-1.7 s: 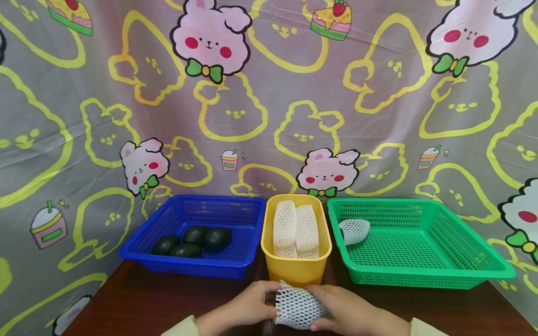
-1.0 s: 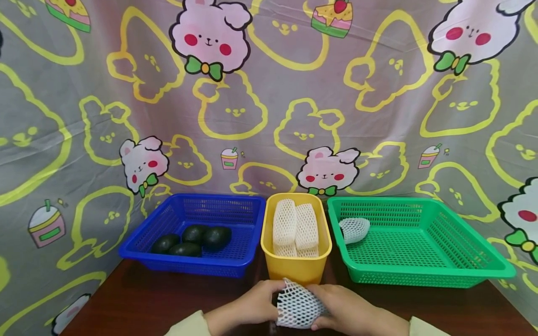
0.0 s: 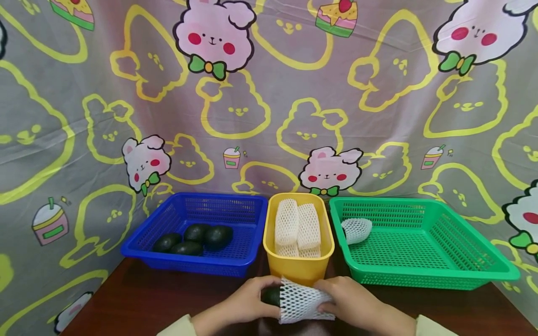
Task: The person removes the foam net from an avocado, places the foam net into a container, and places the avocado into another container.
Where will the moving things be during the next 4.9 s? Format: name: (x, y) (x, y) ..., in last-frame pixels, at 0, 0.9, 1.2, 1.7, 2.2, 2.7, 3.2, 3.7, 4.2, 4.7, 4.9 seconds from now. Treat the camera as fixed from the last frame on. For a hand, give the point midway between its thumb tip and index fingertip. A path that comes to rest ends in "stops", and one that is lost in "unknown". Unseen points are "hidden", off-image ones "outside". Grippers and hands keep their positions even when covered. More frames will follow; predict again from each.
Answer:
dark green avocado: (282, 299) (279, 299) (275, 299) (271, 298) (268, 298) (264, 299) stops
white foam net: (303, 302) (301, 303) (305, 303) (316, 299) (324, 279) (300, 244) (286, 239) (288, 247) (283, 252) stops
left hand: (284, 301) (284, 301) (280, 300) (272, 298) (268, 298) (266, 299) stops
right hand: (314, 306) (307, 305) (312, 305) (321, 296) (331, 275) (317, 237) (300, 233) (296, 242) (294, 252) (296, 253) (297, 254)

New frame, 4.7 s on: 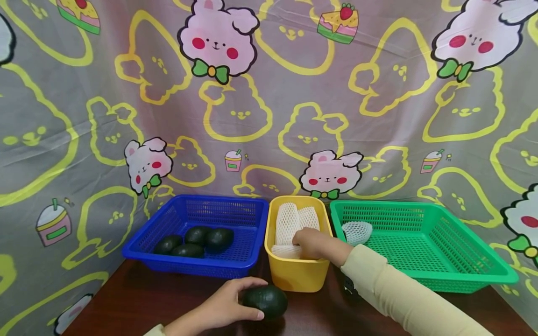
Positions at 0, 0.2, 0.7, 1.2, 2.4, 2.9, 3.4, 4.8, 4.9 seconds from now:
dark green avocado: (264, 301) (264, 301) (262, 300) (256, 294) (220, 248) (216, 238) (217, 241) (218, 251) (219, 251)
white foam net: (290, 252) (290, 252) (293, 253) (304, 257) stops
left hand: (266, 301) (266, 301) (264, 299) (258, 294) (220, 247) (218, 237) (219, 241) (221, 253) (221, 254)
right hand: (297, 255) (298, 257) (300, 255) (297, 239) (260, 253) (245, 275) (245, 276) (248, 263) (248, 263)

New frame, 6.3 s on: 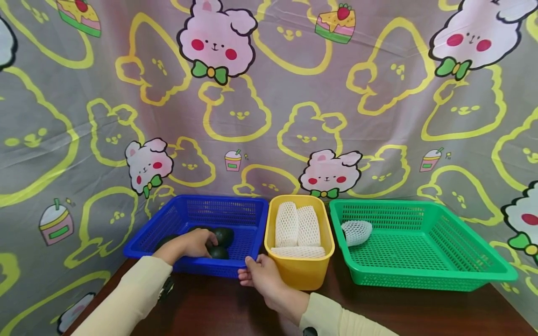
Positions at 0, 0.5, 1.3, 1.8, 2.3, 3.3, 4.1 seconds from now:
left hand: (214, 255) (213, 252) (217, 247) (230, 249) (256, 264) (327, 290) (354, 281)
right hand: (248, 262) (248, 262) (257, 276) (278, 268) (306, 248) (350, 220) (360, 207)

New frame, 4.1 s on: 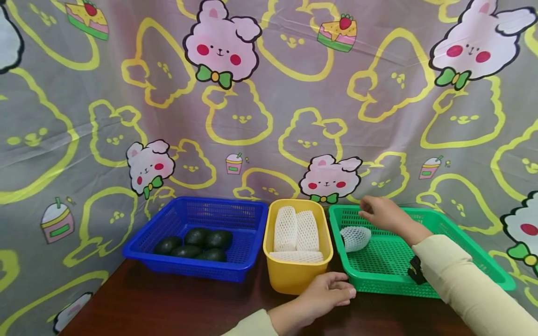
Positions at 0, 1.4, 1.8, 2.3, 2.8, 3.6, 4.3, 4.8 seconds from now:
dark green avocado: (356, 238) (356, 238) (355, 239) (353, 239) (353, 237) (354, 228) (360, 228) (365, 238)
white foam net: (356, 238) (356, 238) (353, 240) (350, 240) (350, 238) (350, 228) (357, 227) (361, 237)
right hand: (359, 212) (356, 236) (355, 243) (354, 242) (355, 240) (357, 230) (364, 232) (369, 244)

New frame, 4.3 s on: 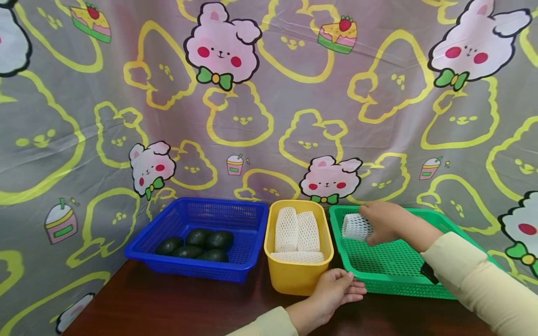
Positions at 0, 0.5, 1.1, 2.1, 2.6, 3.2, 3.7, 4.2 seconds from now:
dark green avocado: (361, 228) (365, 238) (359, 268) (324, 300) (307, 310) (302, 313) stops
white foam net: (357, 227) (361, 237) (356, 267) (320, 299) (302, 309) (298, 312) stops
left hand: (355, 277) (356, 277) (346, 289) (291, 295) (278, 299) (279, 304) (283, 307) (287, 305)
right hand: (364, 232) (369, 244) (363, 272) (329, 306) (311, 315) (307, 318) stops

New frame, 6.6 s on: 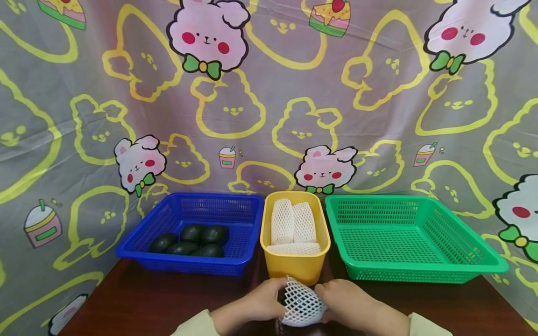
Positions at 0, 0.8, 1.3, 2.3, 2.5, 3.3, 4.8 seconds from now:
dark green avocado: (297, 302) (289, 300) (288, 300) (279, 299) (277, 298) (270, 298) (267, 297)
white foam net: (303, 303) (304, 302) (308, 304) (321, 301) (325, 301) (320, 255) (293, 221)
left hand: (290, 305) (286, 301) (286, 302) (277, 299) (273, 298) (266, 298) (263, 298)
right hand: (323, 314) (327, 307) (324, 309) (330, 306) (331, 305) (318, 256) (300, 220)

